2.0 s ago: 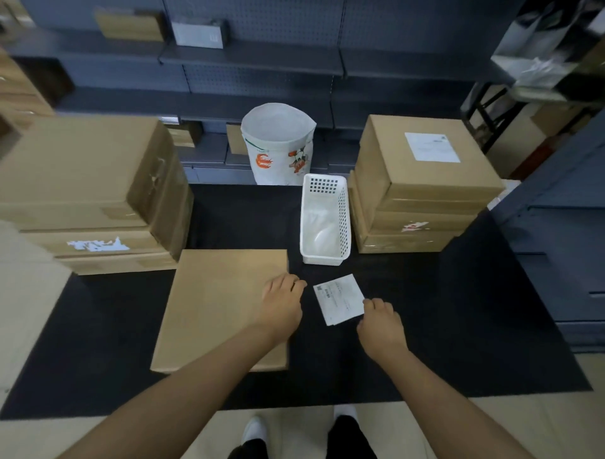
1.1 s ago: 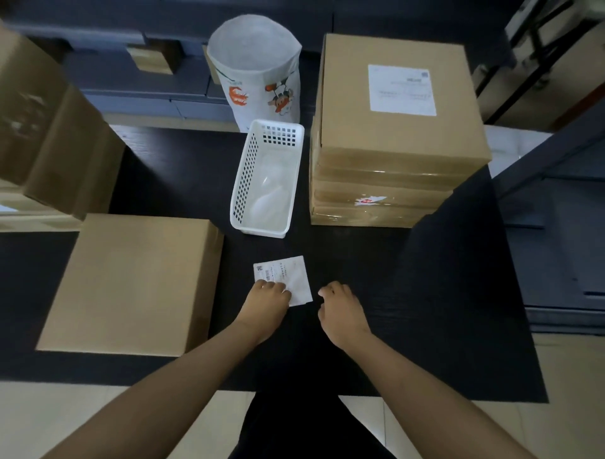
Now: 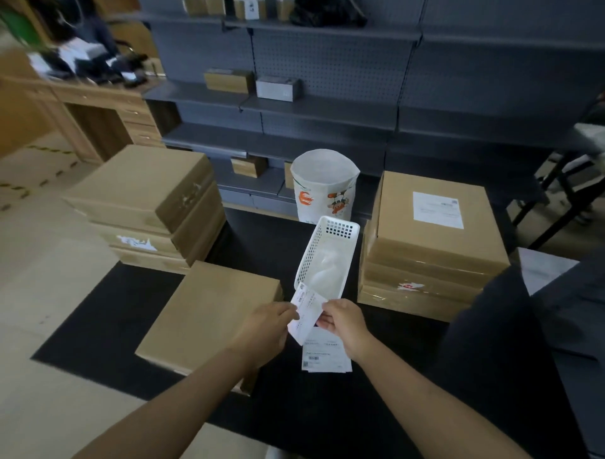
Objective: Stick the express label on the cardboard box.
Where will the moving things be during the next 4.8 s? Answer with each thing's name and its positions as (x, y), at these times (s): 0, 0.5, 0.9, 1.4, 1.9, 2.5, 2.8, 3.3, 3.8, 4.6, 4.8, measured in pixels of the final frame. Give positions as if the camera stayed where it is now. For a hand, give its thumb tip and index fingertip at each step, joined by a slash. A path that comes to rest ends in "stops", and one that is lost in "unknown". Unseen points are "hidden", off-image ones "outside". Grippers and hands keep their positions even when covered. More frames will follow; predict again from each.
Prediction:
white express label: (306, 312) (215, 270) (184, 272) (194, 283) (183, 291) (189, 293) (190, 292) (190, 291) (191, 289) (163, 221) (180, 231)
left hand: (286, 327)/(299, 316) (219, 283)/(230, 267) (188, 280)/(200, 268) (190, 293)/(203, 280) (193, 286)/(200, 280) (194, 288)/(204, 279) (192, 293)/(204, 285) (190, 293)/(202, 285) (190, 288)/(201, 280) (140, 213)/(153, 209) (162, 221)/(171, 219)
right hand: (323, 306)/(318, 305) (224, 278)/(214, 275) (197, 280)/(192, 276) (198, 289)/(193, 287) (198, 287)/(190, 288) (207, 288)/(198, 289) (205, 291)/(199, 294) (203, 292)/(196, 295) (199, 287)/(191, 290) (256, 312)/(246, 312) (252, 304)/(245, 302)

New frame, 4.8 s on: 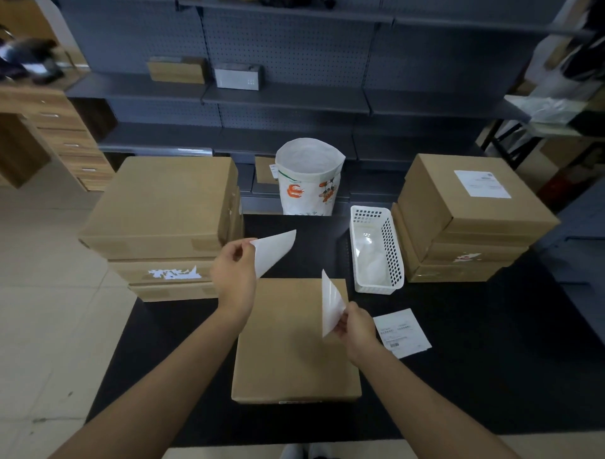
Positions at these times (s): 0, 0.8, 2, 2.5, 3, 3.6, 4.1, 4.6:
white express label: (272, 250) (341, 231) (297, 296) (301, 324) (301, 324) (300, 325) (302, 323) (304, 330)
translucent label backing paper: (331, 304) (377, 256) (371, 257) stops
left hand: (247, 242)/(254, 239) (320, 222)/(326, 220) (310, 321)/(313, 314) (292, 340)/(296, 325) (299, 328)/(298, 300) (297, 334)/(295, 306) (299, 347)/(293, 317) (267, 349)/(235, 332)
right hand: (344, 309)/(335, 309) (382, 254)/(389, 260) (319, 291)/(316, 298) (320, 315)/(319, 323) (300, 330)/(300, 301) (301, 332)/(306, 303) (297, 352)/(302, 320) (314, 344)/(333, 316)

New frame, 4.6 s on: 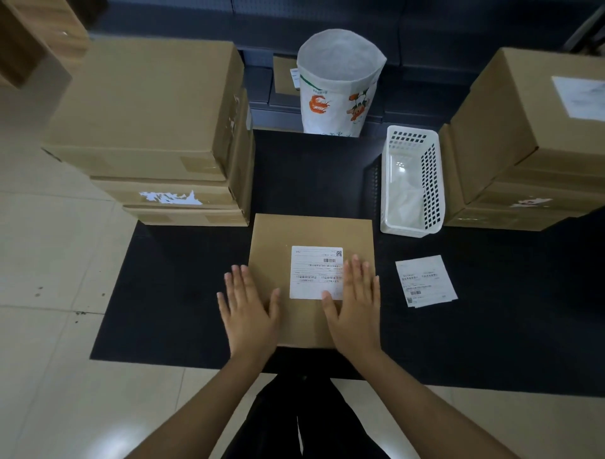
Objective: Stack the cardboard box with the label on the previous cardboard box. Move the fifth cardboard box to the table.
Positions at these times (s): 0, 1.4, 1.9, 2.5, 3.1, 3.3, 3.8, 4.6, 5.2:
cardboard box with red seal sticker: (311, 279) (467, 317) (579, 241) outside (534, 83) (532, 83) (574, 68) stops
white express label: (317, 273) (510, 319) outside outside outside outside outside stops
left hand: (274, 288)/(239, 267) (459, 340)/(419, 322) outside/(554, 266) outside (599, 43)/(556, 74) outside/(549, 69) (548, 95)/(524, 78) (415, 287)/(407, 268) (416, 300)/(412, 278)
right hand: (327, 289)/(351, 259) (587, 353)/(562, 348) outside outside outside outside outside (447, 286)/(445, 261) (445, 295)/(442, 280)

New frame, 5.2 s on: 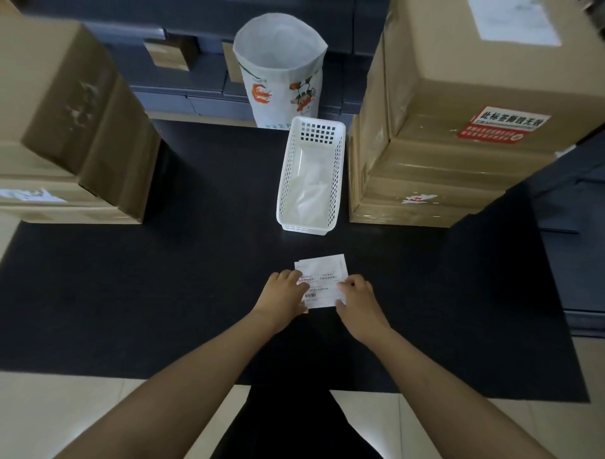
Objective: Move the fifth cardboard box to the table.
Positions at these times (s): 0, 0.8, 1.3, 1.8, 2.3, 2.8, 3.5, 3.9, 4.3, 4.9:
plain cardboard box: (47, 95) (47, 95) (47, 95) (47, 95) (47, 95) (47, 95) (41, 99) (46, 100) (65, 108) (209, 207)
left hand: (307, 301)/(309, 277) (285, 290)/(295, 284) (306, 298)/(314, 290) (272, 278)/(278, 263) (159, 257)/(158, 238) (10, 246)/(12, 228) outside outside outside (109, 221)/(107, 211)
right hand: (337, 295)/(340, 279) (347, 285)/(343, 287) (356, 300)/(353, 298) (334, 274)/(333, 261) (231, 252)/(233, 238) (98, 246)/(111, 230) (6, 83)/(59, 108) (10, 98)/(53, 110) (54, 117)/(82, 124) (247, 233)/(268, 231)

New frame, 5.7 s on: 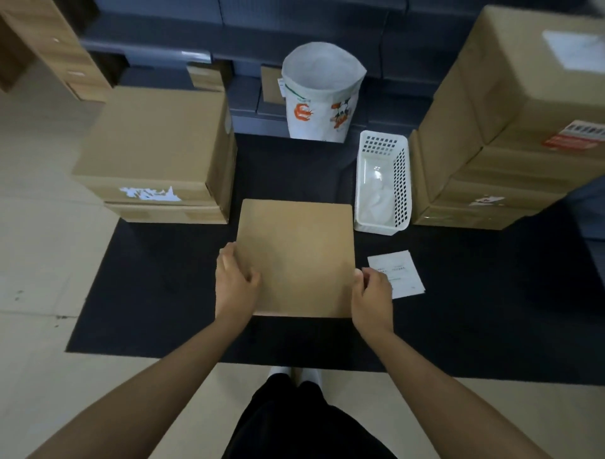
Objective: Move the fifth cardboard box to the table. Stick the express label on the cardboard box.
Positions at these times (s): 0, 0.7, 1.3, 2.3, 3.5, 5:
white express label: hidden (405, 272) (404, 285) (432, 262) (279, 217) (288, 222)
stack of white express labels: (398, 274) (400, 275) (401, 288) (408, 287) stops
left hand: (256, 267)/(234, 243) (400, 282)/(393, 258) (397, 299)/(393, 279) (398, 247)/(388, 243) (251, 197)/(251, 203) (263, 203)/(263, 208)
right hand: (358, 269)/(363, 267) (416, 284)/(413, 264) (420, 301)/(412, 288) (450, 256)/(444, 255) (304, 239)/(297, 241) (313, 246)/(307, 249)

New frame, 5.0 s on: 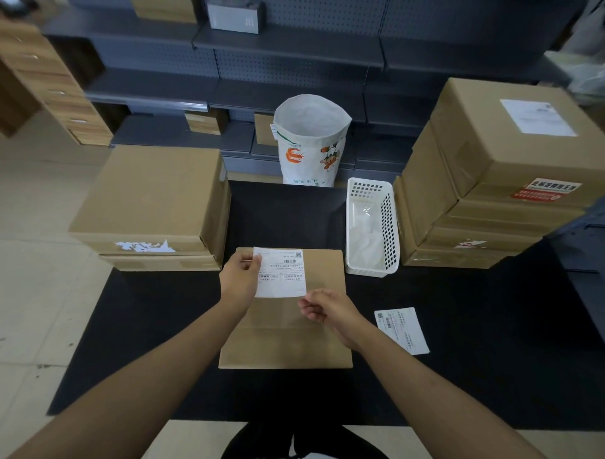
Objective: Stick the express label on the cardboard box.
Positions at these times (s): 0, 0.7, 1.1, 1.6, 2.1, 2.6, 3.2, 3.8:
white express label: (280, 273) (284, 274) (287, 274) (287, 277) (289, 281) (290, 278) (256, 246) (288, 246)
translucent label backing paper: hidden hidden hidden hidden hidden (296, 284) (341, 281) (370, 236)
left hand: (256, 253)/(256, 258) (280, 266)/(277, 247) (294, 282)/(297, 278) (295, 287)/(296, 287) (293, 294)/(293, 294) (275, 272)/(279, 276) (226, 228)/(231, 236) (262, 232)/(267, 238)
right hand: (305, 296)/(299, 299) (304, 281)/(296, 285) (302, 280)/(294, 285) (303, 287)/(295, 293) (299, 290)/(294, 295) (313, 288)/(306, 292) (354, 277)/(349, 281) (390, 223)/(390, 246)

